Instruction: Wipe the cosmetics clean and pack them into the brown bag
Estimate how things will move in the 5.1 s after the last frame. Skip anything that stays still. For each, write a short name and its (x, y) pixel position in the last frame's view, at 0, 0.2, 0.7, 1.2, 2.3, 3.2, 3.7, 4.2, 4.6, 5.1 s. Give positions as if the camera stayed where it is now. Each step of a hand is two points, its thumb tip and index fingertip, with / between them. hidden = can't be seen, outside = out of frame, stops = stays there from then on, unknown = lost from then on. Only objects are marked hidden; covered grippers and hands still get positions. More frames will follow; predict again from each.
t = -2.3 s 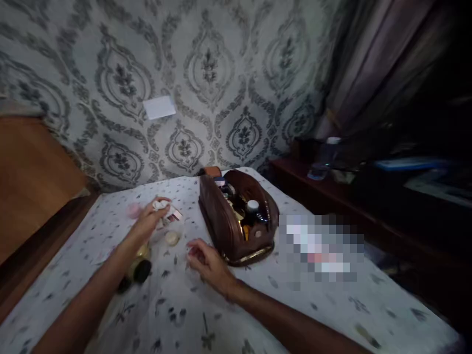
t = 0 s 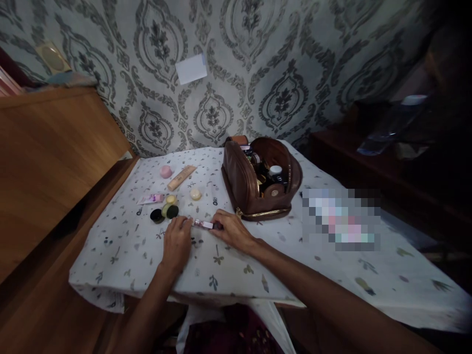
left hand: (188, 226)/(194, 222) (188, 226)/(193, 222) (188, 228)/(194, 224) (200, 237)/(210, 229) (185, 232)/(191, 225) (201, 239)/(208, 229) (185, 233)/(192, 224) (184, 237)/(191, 227) (203, 242)/(210, 231) (183, 238)/(190, 227)
right hand: (212, 231)/(212, 228) (211, 231)/(210, 227) (212, 230)/(205, 218) (213, 232)/(204, 216) (207, 230)/(210, 230) (210, 234)/(208, 230) (208, 236)/(207, 230) (207, 235)/(209, 232) (211, 236)/(205, 228) (208, 239)/(204, 233)

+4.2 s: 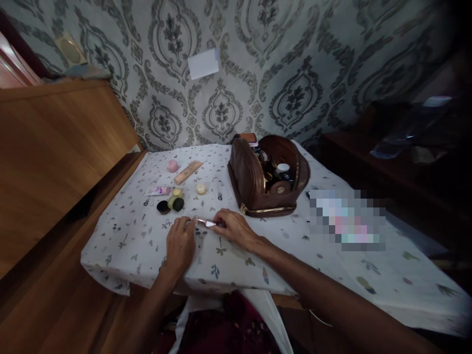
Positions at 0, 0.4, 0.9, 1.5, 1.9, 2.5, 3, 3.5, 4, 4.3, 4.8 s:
red lip gloss tube: (210, 224) (213, 223) (210, 225) (209, 226) (213, 229) (209, 228) (209, 229) (208, 231) (206, 233) (210, 229) (206, 219)
white wipe: hidden hidden hidden (193, 225) (193, 226) (193, 227) (193, 229) (193, 231) (192, 233) (186, 229) (176, 223)
left hand: (189, 227)/(197, 219) (208, 233)/(215, 223) (188, 228)/(195, 219) (189, 231)/(197, 221) (203, 236)/(209, 224) (187, 232)/(195, 222) (192, 235)/(201, 225) (185, 235)/(193, 225) (188, 240)/(198, 229) (201, 239)/(210, 227) (178, 223)/(181, 216)
right hand: (212, 227)/(214, 224) (215, 228)/(210, 221) (212, 231)/(209, 225) (212, 230)/(214, 228) (214, 231)/(213, 228) (213, 231)/(211, 229) (212, 235)/(208, 224) (210, 238)/(207, 231) (212, 236)/(211, 231) (212, 235)/(205, 226) (208, 223)/(205, 222)

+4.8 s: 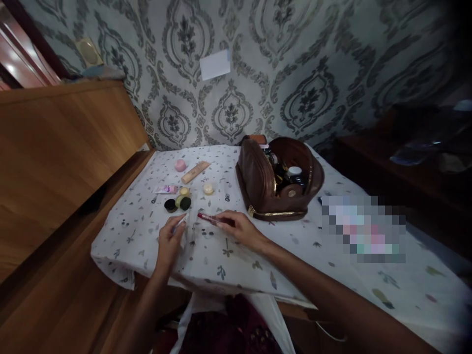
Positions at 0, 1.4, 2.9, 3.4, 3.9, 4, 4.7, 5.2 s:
red lip gloss tube: (213, 219) (224, 214) (229, 210) (289, 132) hidden hidden hidden hidden
white wipe: (183, 222) (196, 228) (208, 229) (217, 219) (217, 227) (217, 227) (224, 218) (224, 218)
left hand: (185, 222)/(188, 215) (197, 211)/(201, 221) (211, 210)/(210, 216) (225, 206)/(221, 209) (222, 213)/(219, 209) (222, 213)/(219, 210) (226, 221)/(226, 216) (226, 221)/(229, 217)
right hand: (215, 224)/(212, 222) (223, 222)/(219, 214) (221, 221)/(226, 213) (286, 148)/(282, 139) (279, 147)/(274, 144) (277, 147)/(272, 145) (266, 153)/(268, 147) (274, 151)/(275, 150)

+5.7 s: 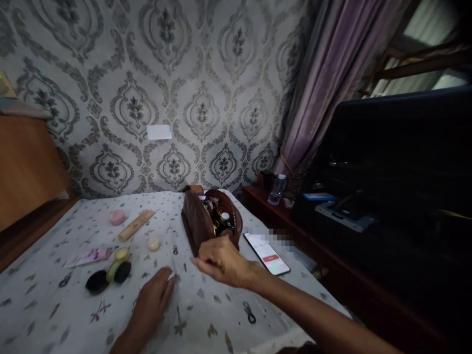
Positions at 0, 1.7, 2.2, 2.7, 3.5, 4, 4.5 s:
white wipe: (172, 277) (130, 273) (149, 280) (164, 277) (165, 289) (164, 283) (161, 280)
green jar with black lid: (119, 272) (140, 272) (156, 280) (160, 280) (159, 280) (162, 279) hidden
left hand: (175, 276)/(177, 276) (148, 266)/(135, 265) (154, 278)/(151, 265) (166, 289)/(167, 272) (152, 310)/(170, 290) (154, 302)/(171, 286) (153, 295)/(168, 275)
right hand: (194, 254)/(209, 265) (146, 298)/(153, 258) (151, 301)/(156, 259) (155, 298)/(162, 247) (157, 297)/(160, 251) (159, 295)/(160, 250) unknown

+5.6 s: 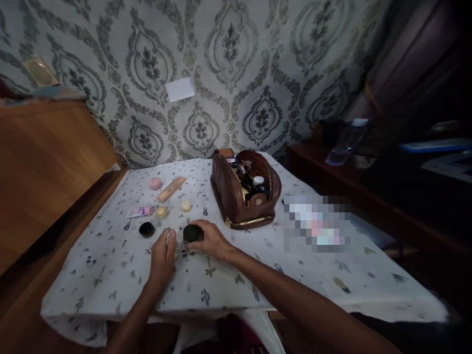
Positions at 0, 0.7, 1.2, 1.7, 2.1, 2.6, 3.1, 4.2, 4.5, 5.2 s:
white wipe: (169, 237) (190, 223) (192, 225) (188, 229) (184, 225) (190, 226) (187, 230) stops
green jar with black lid: (193, 234) (195, 230) (200, 225) (196, 230) (191, 226) (195, 227) stops
left hand: (174, 232)/(176, 243) (187, 223)/(194, 219) (194, 231)/(196, 217) (201, 236)/(191, 218) (197, 230)/(192, 218) (194, 230)/(195, 216) (199, 236)/(192, 218) stops
right hand: (188, 247)/(187, 226) (189, 242)/(190, 225) (191, 235)/(191, 222) (190, 232)/(191, 224) (197, 221)/(191, 222) (198, 219)/(195, 224) (198, 218)/(195, 226) (193, 219)/(195, 226) (195, 222)/(193, 223) (198, 218)/(197, 226)

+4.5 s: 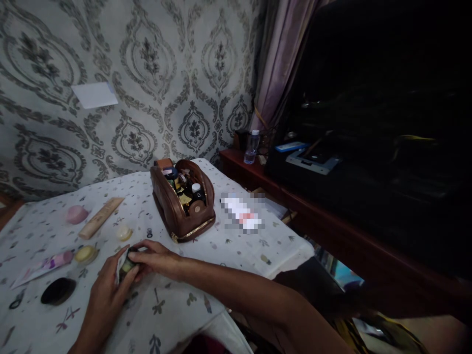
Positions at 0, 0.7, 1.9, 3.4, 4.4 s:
white wipe: (122, 265) (121, 265) (122, 267) (120, 269) (114, 279)
green jar with black lid: (130, 263) (131, 263) (131, 262) (131, 248) (134, 256)
left hand: (135, 267)/(129, 247) (137, 267)/(127, 245) (135, 268)/(129, 248) (117, 266)/(117, 262) (114, 271)/(120, 264)
right hand: (127, 255)/(130, 253) (131, 249)/(135, 256) (130, 252)/(132, 255) (135, 236)/(132, 247) (125, 271)/(125, 255)

